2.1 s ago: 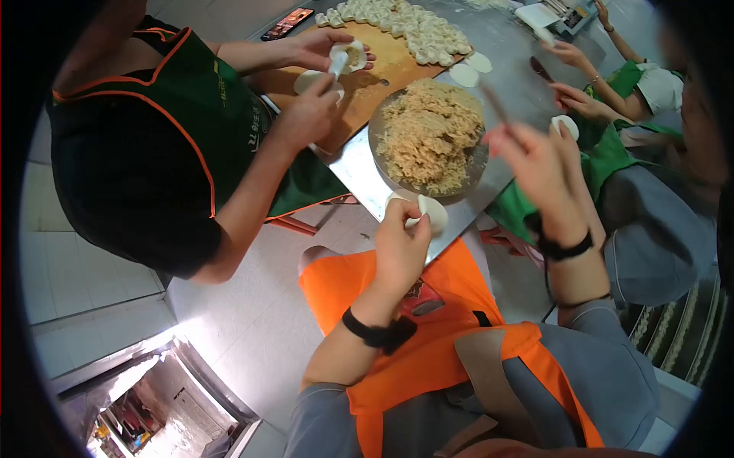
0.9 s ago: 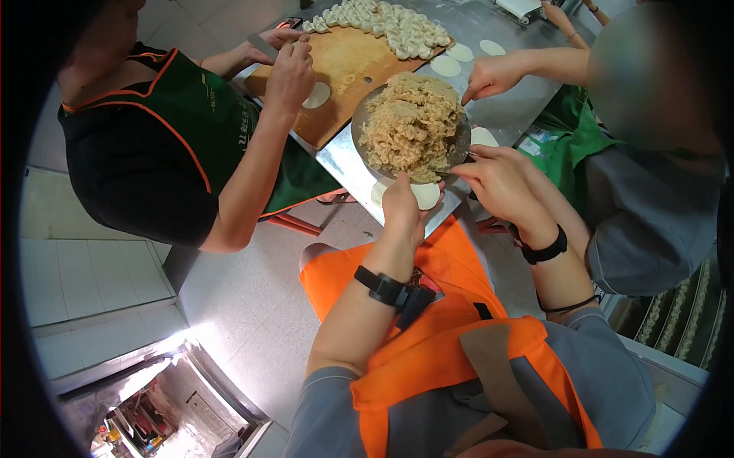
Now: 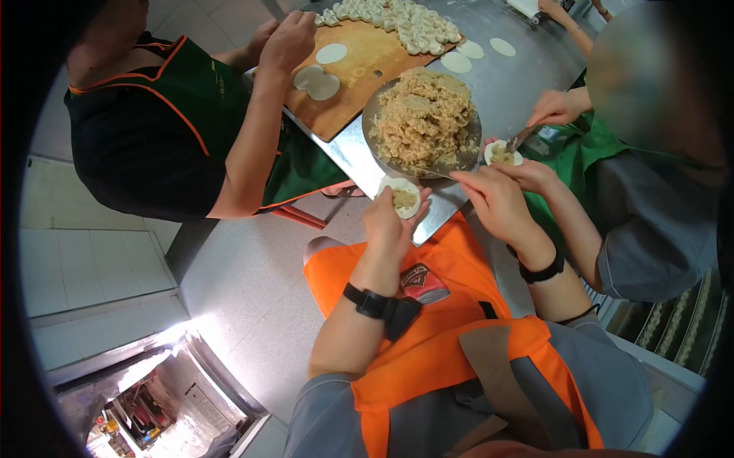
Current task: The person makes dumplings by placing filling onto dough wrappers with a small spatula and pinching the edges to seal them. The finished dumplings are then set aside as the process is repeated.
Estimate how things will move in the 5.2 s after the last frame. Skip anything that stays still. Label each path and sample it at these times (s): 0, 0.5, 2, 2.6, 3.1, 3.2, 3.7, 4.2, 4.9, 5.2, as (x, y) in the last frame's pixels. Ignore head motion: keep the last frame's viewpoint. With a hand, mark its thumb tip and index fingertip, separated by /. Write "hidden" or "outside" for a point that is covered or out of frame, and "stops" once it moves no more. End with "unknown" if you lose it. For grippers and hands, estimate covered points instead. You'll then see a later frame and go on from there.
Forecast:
small metal spatula: (436, 174) (451, 196) (486, 250) (478, 264) (540, 212) (527, 209) (502, 84) (408, 46) (455, 166) (454, 173)
round dumpling wrapper: (403, 198) (410, 195) (466, 257) (464, 298) (481, 246) (478, 244) (494, 111) (417, 51) hidden hidden
round dumpling wrapper: (387, 187) (387, 187) (387, 187) (387, 187) (387, 187) (387, 187) (403, 186) (409, 197) (439, 202) (435, 218)
left hand: (386, 186)/(404, 181) (392, 180)/(412, 176) (456, 245)/(476, 240) (465, 282)/(489, 270) (477, 267)/(465, 234) (465, 254)/(459, 247) (407, 192)/(401, 185) (402, 194)/(395, 188) (432, 189)/(440, 184) (428, 206)/(437, 203)
right hand: (468, 188)/(461, 178) (465, 210)/(455, 197) (474, 243)/(479, 235) (473, 276)/(469, 268) (496, 231)/(491, 232) (497, 229)/(488, 229) (504, 110)/(503, 109) (420, 51)/(422, 48) (461, 199)/(460, 201) (457, 213)/(459, 211)

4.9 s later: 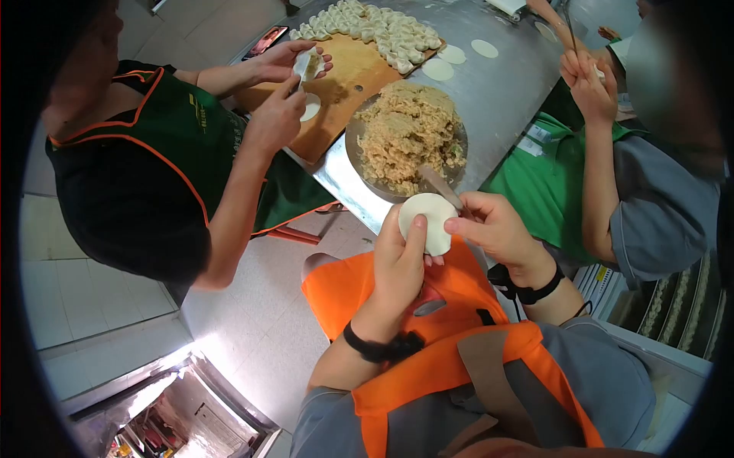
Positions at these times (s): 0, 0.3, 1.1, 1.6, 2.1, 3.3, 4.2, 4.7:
small metal spatula: (442, 188) (442, 193) (409, 206) (405, 195) (406, 226) (399, 241) (466, 232) (426, 299)
round dumpling wrapper: (428, 223) (425, 240) (405, 210) (393, 205) (389, 207) (403, 222) (423, 274) (446, 337)
left hand: (419, 215)/(427, 207) (417, 231)/(426, 225) (382, 186)/(400, 187) (373, 184)/(395, 186) (361, 201)/(392, 189) (376, 213)/(403, 207) (431, 272)/(433, 244) (437, 317)/(473, 316)
right hand: (449, 222)/(449, 224) (447, 235)/(449, 232) (439, 225)/(425, 211) (428, 205)/(415, 195) (437, 234)/(424, 229) (433, 237)/(427, 228) (441, 257)/(443, 253) (439, 325)/(440, 303)

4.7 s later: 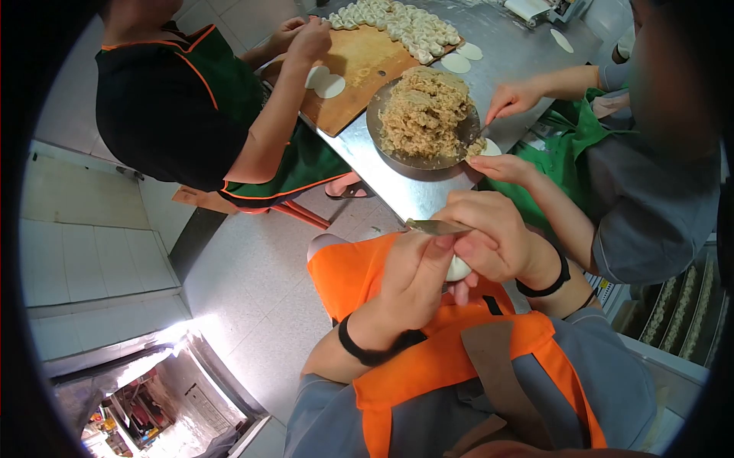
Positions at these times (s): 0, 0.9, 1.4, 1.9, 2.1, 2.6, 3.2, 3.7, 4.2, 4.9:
small metal spatula: (438, 227) (491, 165) (479, 104) (399, 36) (382, 46) (460, 59) (461, 59) (463, 92) (464, 145) (456, 157)
round dumpling wrapper: (456, 267) (460, 210) (464, 142) (405, 35) (389, 32) hidden hidden hidden hidden hidden
round dumpling wrapper: (455, 63) (455, 63) (455, 63) (455, 63) (455, 63) (455, 63) (453, 66) (465, 182) (426, 190) (429, 184)
left hand: (449, 237)/(483, 249) (445, 220)/(437, 210) (438, 187)/(436, 172) (426, 180)/(425, 183) (425, 183)/(423, 182) (428, 186)/(424, 184) (426, 195)/(428, 200) (468, 186)/(465, 172) (414, 176)/(430, 175) (409, 167)/(427, 168)
right hand: (451, 252)/(451, 234) (472, 195)/(466, 195) (475, 129)/(475, 131) (405, 30)/(407, 29) (393, 36)/(396, 34) (466, 64)/(473, 69) (465, 68)/(473, 70) (481, 167)/(484, 163) (485, 152)/(476, 144) (484, 169)/(473, 158)

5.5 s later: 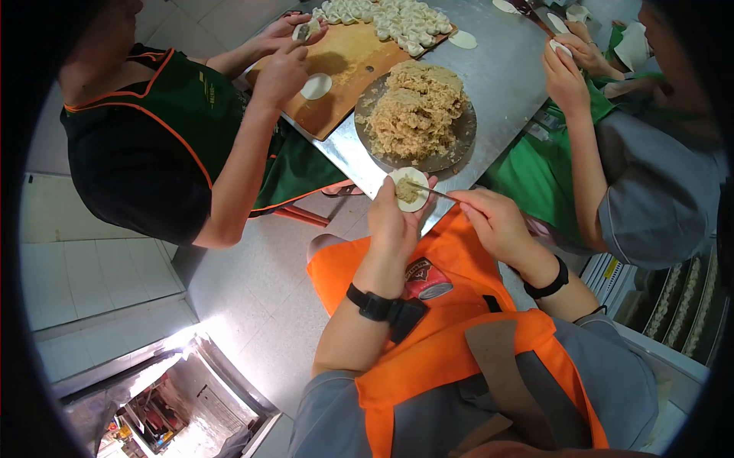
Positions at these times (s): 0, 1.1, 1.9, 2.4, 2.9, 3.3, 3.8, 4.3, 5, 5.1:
small metal spatula: (434, 192) (431, 209) (419, 219) (433, 182) (491, 207) (495, 254) (448, 275) (519, 235) (478, 197) (467, 176)
round dumpling wrapper: (408, 189) (367, 211) (419, 197) (430, 219) (431, 250) (453, 266) (450, 320) (452, 264) (451, 233) (455, 206)
left hand: (387, 178)/(411, 172) (352, 205)/(368, 196) (404, 185)/(422, 178) (437, 213)/(442, 204) (450, 246)/(449, 221) (448, 250)/(475, 245) (457, 300)/(469, 268) (469, 273)/(459, 227) (436, 232)/(431, 214) (428, 212)/(426, 189)
right hand: (464, 208)/(453, 195) (459, 228)/(450, 213) (453, 215)/(447, 203) (451, 209)/(450, 198) (454, 233)/(458, 223) (462, 255)/(467, 236) (449, 291)/(445, 261) (475, 244)/(467, 243) (463, 223)/(457, 222) (473, 187)/(471, 188)

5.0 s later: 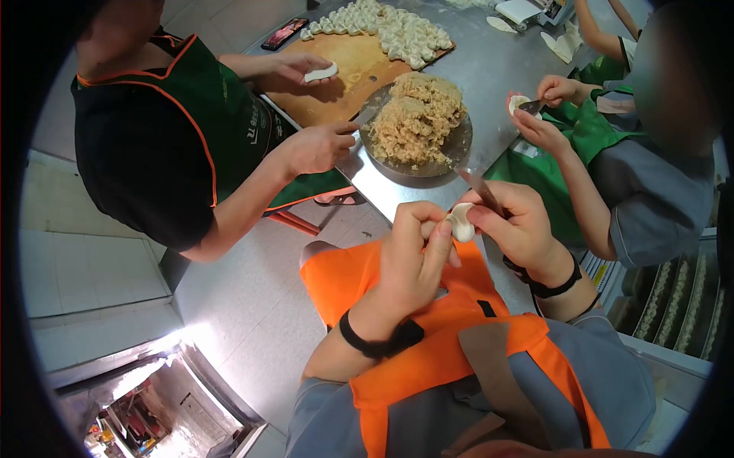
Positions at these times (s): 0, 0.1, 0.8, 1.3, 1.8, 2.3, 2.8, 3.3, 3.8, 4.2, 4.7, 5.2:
small metal spatula: (483, 191) (473, 173) (464, 87) (458, 58) (492, 129) (486, 127) (483, 126) (480, 127) (477, 129) stops
round dumpling wrapper: (461, 221) (465, 198) (401, 55) hidden hidden hidden hidden hidden hidden hidden hidden hidden
left hand: (444, 224)/(439, 207) (435, 206)/(433, 186) (427, 194)/(422, 193) (426, 193)/(421, 194) (426, 191)/(427, 187) (424, 193)/(423, 193) stops
right hand: (470, 214)/(464, 214) (478, 183)/(475, 184) (403, 53)/(406, 51) (452, 67)/(459, 71) (477, 149)/(476, 145) (481, 143)/(474, 147) (480, 144)/(475, 148) (478, 147)/(474, 150) stops

